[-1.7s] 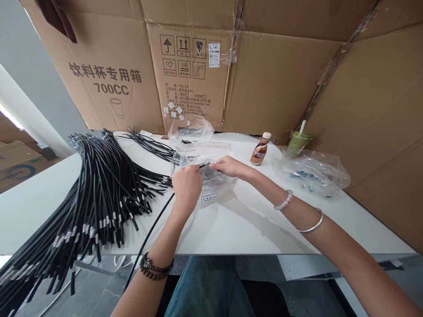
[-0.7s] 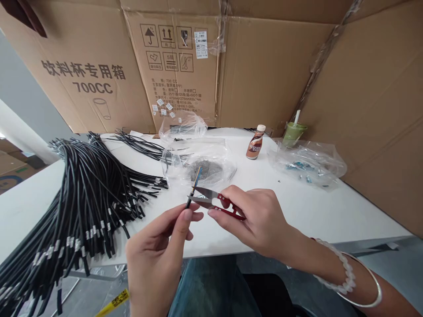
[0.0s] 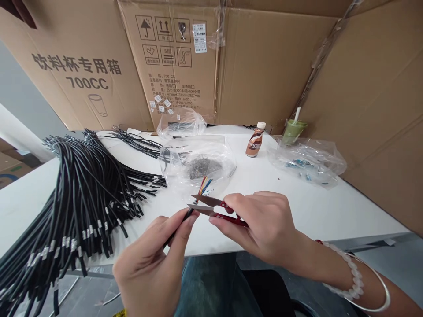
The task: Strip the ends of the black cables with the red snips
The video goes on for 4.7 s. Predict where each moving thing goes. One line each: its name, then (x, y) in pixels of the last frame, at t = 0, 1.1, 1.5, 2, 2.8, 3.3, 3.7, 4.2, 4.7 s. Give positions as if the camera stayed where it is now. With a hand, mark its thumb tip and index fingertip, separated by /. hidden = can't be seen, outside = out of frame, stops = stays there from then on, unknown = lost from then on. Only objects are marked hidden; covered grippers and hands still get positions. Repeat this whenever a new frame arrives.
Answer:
black cable with colored inner wires: (189, 212) (183, 213) (183, 205) (191, 164) (195, 182) (189, 183) (189, 193) (194, 195) (190, 186)
red snips: (218, 210) (209, 208) (206, 202) (210, 160) (217, 182) (212, 180) (230, 162) (221, 163) (213, 160)
left hand: (194, 217)/(194, 210) (186, 221)/(181, 211) (185, 211)/(182, 203) (197, 163)/(196, 168) (201, 185)/(197, 190) (197, 184)/(194, 187) (194, 196)/(192, 199) (200, 198)/(198, 206) (195, 191)/(193, 201)
right hand: (212, 218)/(230, 218) (203, 215)/(221, 217) (202, 206)/(219, 211) (202, 162)/(214, 171) (211, 186)/(224, 192) (206, 183)/(219, 190) (217, 166)/(221, 172) (206, 170)/(208, 176) (200, 167)/(201, 176)

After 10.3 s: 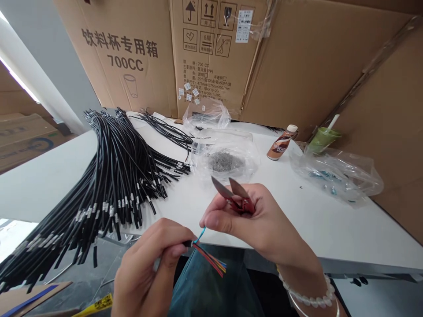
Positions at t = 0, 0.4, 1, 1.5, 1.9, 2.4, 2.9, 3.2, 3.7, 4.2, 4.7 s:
black cable with colored inner wires: (187, 244) (177, 259) (185, 251) (185, 241) (180, 248) (182, 240) (182, 240) (184, 246) (177, 244) (180, 240) (184, 234)
red snips: (238, 199) (234, 203) (240, 206) (239, 213) (230, 186) (238, 184) (231, 190) (225, 196) (228, 196) (231, 206) (225, 202)
left hand: (184, 238)/(196, 250) (178, 253)/(189, 261) (183, 248)/(195, 249) (180, 238)/(190, 246) (178, 240)/(188, 254) (179, 238)/(184, 247) (182, 234)/(186, 253) (185, 238)/(193, 262) (178, 231)/(184, 269) (184, 229)/(180, 261) (182, 222)/(185, 259)
right hand: (192, 241)/(205, 232) (188, 254)/(199, 238) (195, 247)/(205, 237) (193, 246)/(199, 236) (185, 236)/(194, 224) (197, 226)/(200, 218) (192, 233)/(195, 221) (194, 231)/(196, 225) (198, 228)/(196, 226) (197, 231)/(199, 225) (203, 224)/(202, 218)

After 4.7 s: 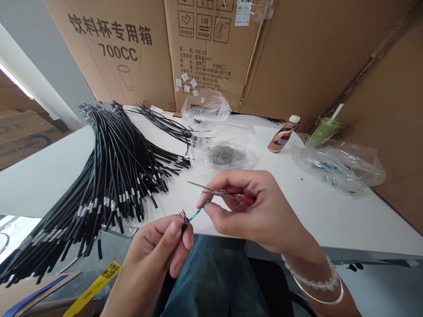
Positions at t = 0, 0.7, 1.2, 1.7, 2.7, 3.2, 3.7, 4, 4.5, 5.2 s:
black cable with colored inner wires: (184, 226) (180, 218) (179, 218) (180, 217) (185, 208) (188, 212) (192, 210) (185, 213) stops
red snips: (226, 194) (223, 187) (217, 188) (214, 189) (224, 188) (217, 191) (211, 191) (212, 193) (212, 194) (225, 216)
left hand: (182, 215)/(187, 250) (177, 209)/(182, 247) (177, 208)/(174, 248) (179, 212)/(177, 249) (179, 217)/(190, 224) (182, 222)/(187, 246) (186, 222)/(188, 244) (184, 218)/(182, 244) (184, 214)/(174, 252) (187, 210)/(182, 250)
right hand: (203, 216)/(203, 211) (198, 207)/(199, 201) (184, 216)/(191, 208) (189, 204)/(189, 204) (196, 200)/(194, 201) (195, 206)/(197, 204) (195, 204)/(199, 205) (190, 206)/(193, 203) (190, 212)/(195, 207) (188, 218)/(194, 215)

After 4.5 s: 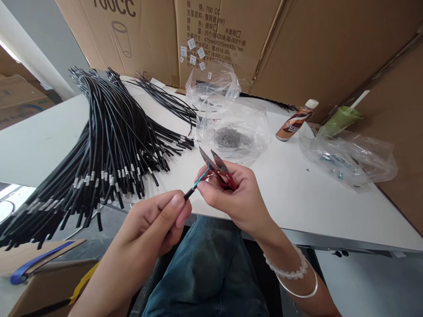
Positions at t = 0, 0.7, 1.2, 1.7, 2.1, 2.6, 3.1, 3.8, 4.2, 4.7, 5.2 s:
black cable with colored inner wires: (188, 194) (190, 192) (178, 191) (158, 214) (151, 199) (149, 210) (150, 209) (157, 193) (155, 195) (156, 196) (157, 198)
red snips: (220, 172) (234, 197) (225, 249) (232, 238) (225, 186) (199, 199) (196, 193) (203, 183) (200, 187) (199, 188) (198, 190)
left hand: (188, 192)/(175, 230) (191, 188)/(184, 229) (181, 190)/(182, 220) (174, 205)/(163, 245) (167, 195)/(147, 238) (150, 207)/(134, 247) (153, 202)/(132, 248) (165, 194)/(148, 243) (165, 194)/(147, 245) (164, 196)/(148, 247) (164, 199)/(148, 248)
right hand: (194, 190)/(200, 184) (192, 196)/(199, 194) (185, 219)/(188, 196) (178, 237)/(147, 231) (237, 188)/(199, 189) (182, 209)/(194, 191) (184, 203)/(196, 188) (189, 193)/(202, 183) (185, 198)/(199, 191) stops

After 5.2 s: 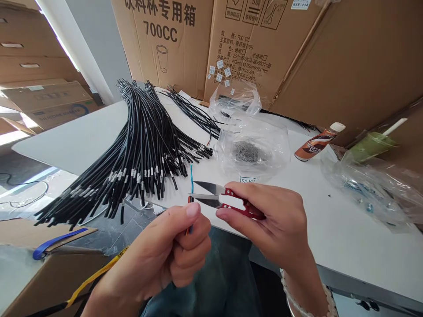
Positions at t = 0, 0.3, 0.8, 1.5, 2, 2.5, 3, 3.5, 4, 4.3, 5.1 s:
black cable with colored inner wires: (190, 201) (194, 205) (191, 202) (211, 211) (215, 207) (213, 209) (214, 210) (213, 210) (213, 210) (215, 209) (219, 212)
red snips: (227, 199) (225, 201) (248, 195) (260, 194) (266, 199) (297, 203) (265, 230) (263, 228) (263, 227) (264, 224) (274, 226)
left hand: (201, 203)/(175, 246) (203, 206)/(175, 248) (209, 204)/(177, 248) (214, 217)/(205, 223) (204, 205)/(208, 211) (199, 210)/(202, 233) (210, 206)/(207, 219) (200, 212)/(202, 239) (200, 211)/(200, 237) (204, 217)/(209, 225) (208, 215)/(212, 214)
right hand: (216, 206)/(223, 200) (216, 210)/(223, 201) (232, 204)/(239, 200) (231, 192)/(238, 208) (238, 198)/(242, 210) (321, 229)/(272, 202) (259, 232)/(262, 214) (256, 235)/(260, 217) (257, 227)/(259, 215) (259, 227)/(260, 215) (273, 235)/(277, 220)

